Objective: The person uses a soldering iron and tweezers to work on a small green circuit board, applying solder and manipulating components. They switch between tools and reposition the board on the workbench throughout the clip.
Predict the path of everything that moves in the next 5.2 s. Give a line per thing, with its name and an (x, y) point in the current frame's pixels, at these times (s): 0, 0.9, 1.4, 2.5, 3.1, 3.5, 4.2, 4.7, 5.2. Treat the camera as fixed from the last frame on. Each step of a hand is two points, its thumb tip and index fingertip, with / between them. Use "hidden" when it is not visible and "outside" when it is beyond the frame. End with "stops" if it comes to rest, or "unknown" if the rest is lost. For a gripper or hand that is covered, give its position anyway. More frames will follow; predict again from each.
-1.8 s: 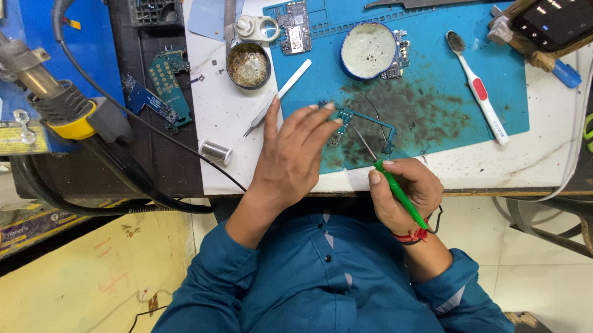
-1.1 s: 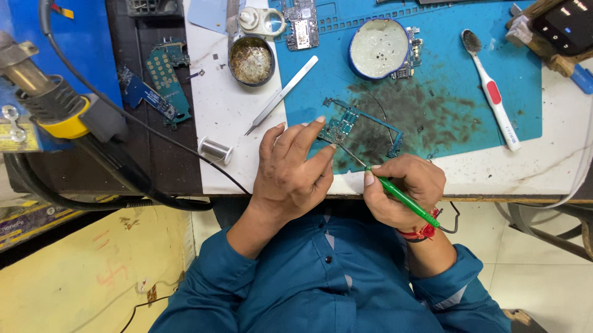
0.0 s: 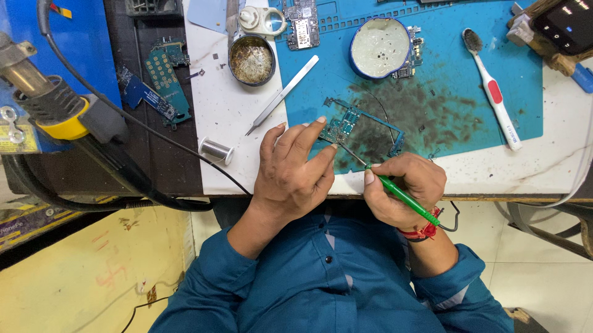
green-handled soldering iron: (387, 184) (388, 188) (404, 158) (392, 162) stops
left hand: (331, 163)/(331, 149) (329, 155)/(327, 128) (331, 152)/(330, 132) stops
right hand: (371, 171)/(381, 171) (367, 168)/(377, 152) (387, 150)/(396, 145) (371, 148)/(379, 147) stops

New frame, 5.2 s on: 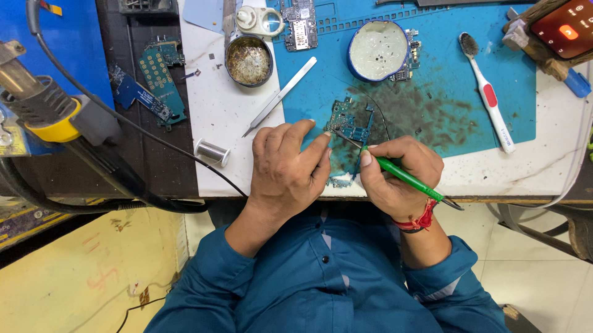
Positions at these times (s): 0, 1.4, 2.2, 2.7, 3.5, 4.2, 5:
green-handled soldering iron: (386, 165) (386, 166) (409, 163) (423, 142) (407, 137) (400, 136) (399, 135)
small green circuit board with long thin arm: (350, 125) (350, 126) (348, 125) (348, 128) (341, 114) stops
left hand: (328, 152)/(326, 135) (329, 152)/(326, 135) (342, 181)/(339, 159) (319, 153)/(322, 121) (319, 135)/(328, 90) stops
right hand: (366, 150)/(375, 150) (365, 151)/(375, 151) (396, 151)/(404, 145) (408, 135)/(417, 125) (385, 128)/(396, 122) (381, 129)/(392, 123) (379, 130)/(391, 123)

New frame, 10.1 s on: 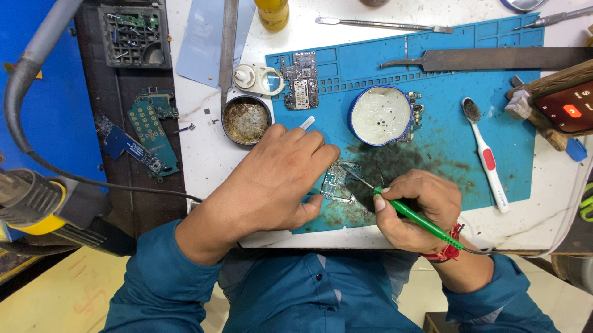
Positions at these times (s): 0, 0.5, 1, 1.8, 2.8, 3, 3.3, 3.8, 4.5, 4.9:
green-handled soldering iron: (398, 205) (397, 204) (397, 206) (401, 204) (401, 205) (400, 205) (401, 204) (398, 205) (439, 227) (432, 251)
small green circuit board with long thin arm: (338, 182) (338, 182) (337, 182) (338, 182) (338, 183) (337, 183) (338, 182) (337, 183) (344, 197) (343, 212)
left hand: (315, 199)/(330, 158) (317, 199)/(331, 157) (316, 200)/(331, 158) (314, 198)/(331, 159) (314, 199)/(332, 159) (314, 199)/(331, 159) (314, 199)/(332, 159) (315, 199)/(331, 160) (313, 210)/(330, 184) (324, 205)/(328, 195)
right hand: (380, 195)/(390, 194) (380, 195)/(390, 193) (380, 196)/(390, 194) (383, 194)/(393, 193) (383, 194)/(393, 193) (382, 194)/(392, 193) (382, 194)/(391, 193) (380, 194)/(390, 193) (416, 206)/(425, 203) (411, 228)/(417, 221)

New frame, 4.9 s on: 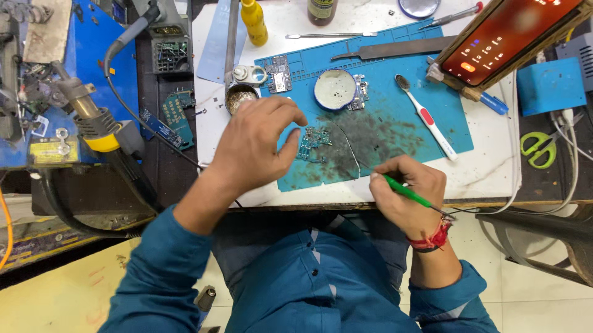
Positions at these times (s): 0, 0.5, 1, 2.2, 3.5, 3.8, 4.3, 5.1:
green-handled soldering iron: (397, 187) (406, 192) (380, 180) (356, 171) (545, 217) outside outside hidden
small green circuit board with long thin arm: (312, 142) (309, 137) (311, 145) (308, 141) (329, 155) (333, 157) (322, 158) (314, 157)
silver tweezers: (290, 107) (290, 107) (290, 107) (290, 107) (290, 107) (290, 107) (290, 107) (269, 115)
left hand: (296, 138)/(298, 127) (324, 161)/(304, 135) (321, 169)/(306, 146) (322, 166)/(311, 145) (333, 176)/(321, 153) (335, 179)/(324, 157) (324, 181)/(314, 159) (262, 140)/(252, 128)
right hand: (377, 169)/(381, 163) (386, 171)/(393, 169) (369, 169)/(372, 163) (343, 159)/(349, 157) (542, 196)/(555, 194) outside outside (588, 173)/(573, 168)

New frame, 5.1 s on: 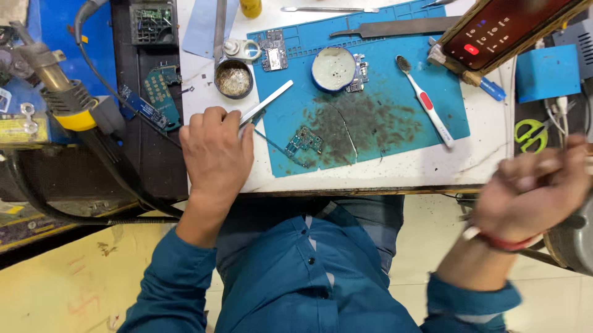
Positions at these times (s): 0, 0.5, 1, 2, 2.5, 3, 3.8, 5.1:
silver tweezers: (258, 108) (338, 192) (377, 175) (360, 176) (353, 182) (353, 184) (373, 178) (383, 165)
left hand: (250, 129)/(240, 117) (313, 193)/(316, 187) (310, 164)/(305, 152) (312, 166)/(305, 156) (312, 165)/(304, 155) (334, 179)/(319, 144) (340, 182)/(326, 134) (307, 172)/(295, 151)
right hand: (570, 156)/(556, 152) (344, 196)/(349, 176) (363, 160)/(370, 155) (349, 162)/(355, 158) (344, 173)/(340, 166) (343, 174)/(342, 167) (362, 165)/(370, 162) (360, 157)/(365, 146)

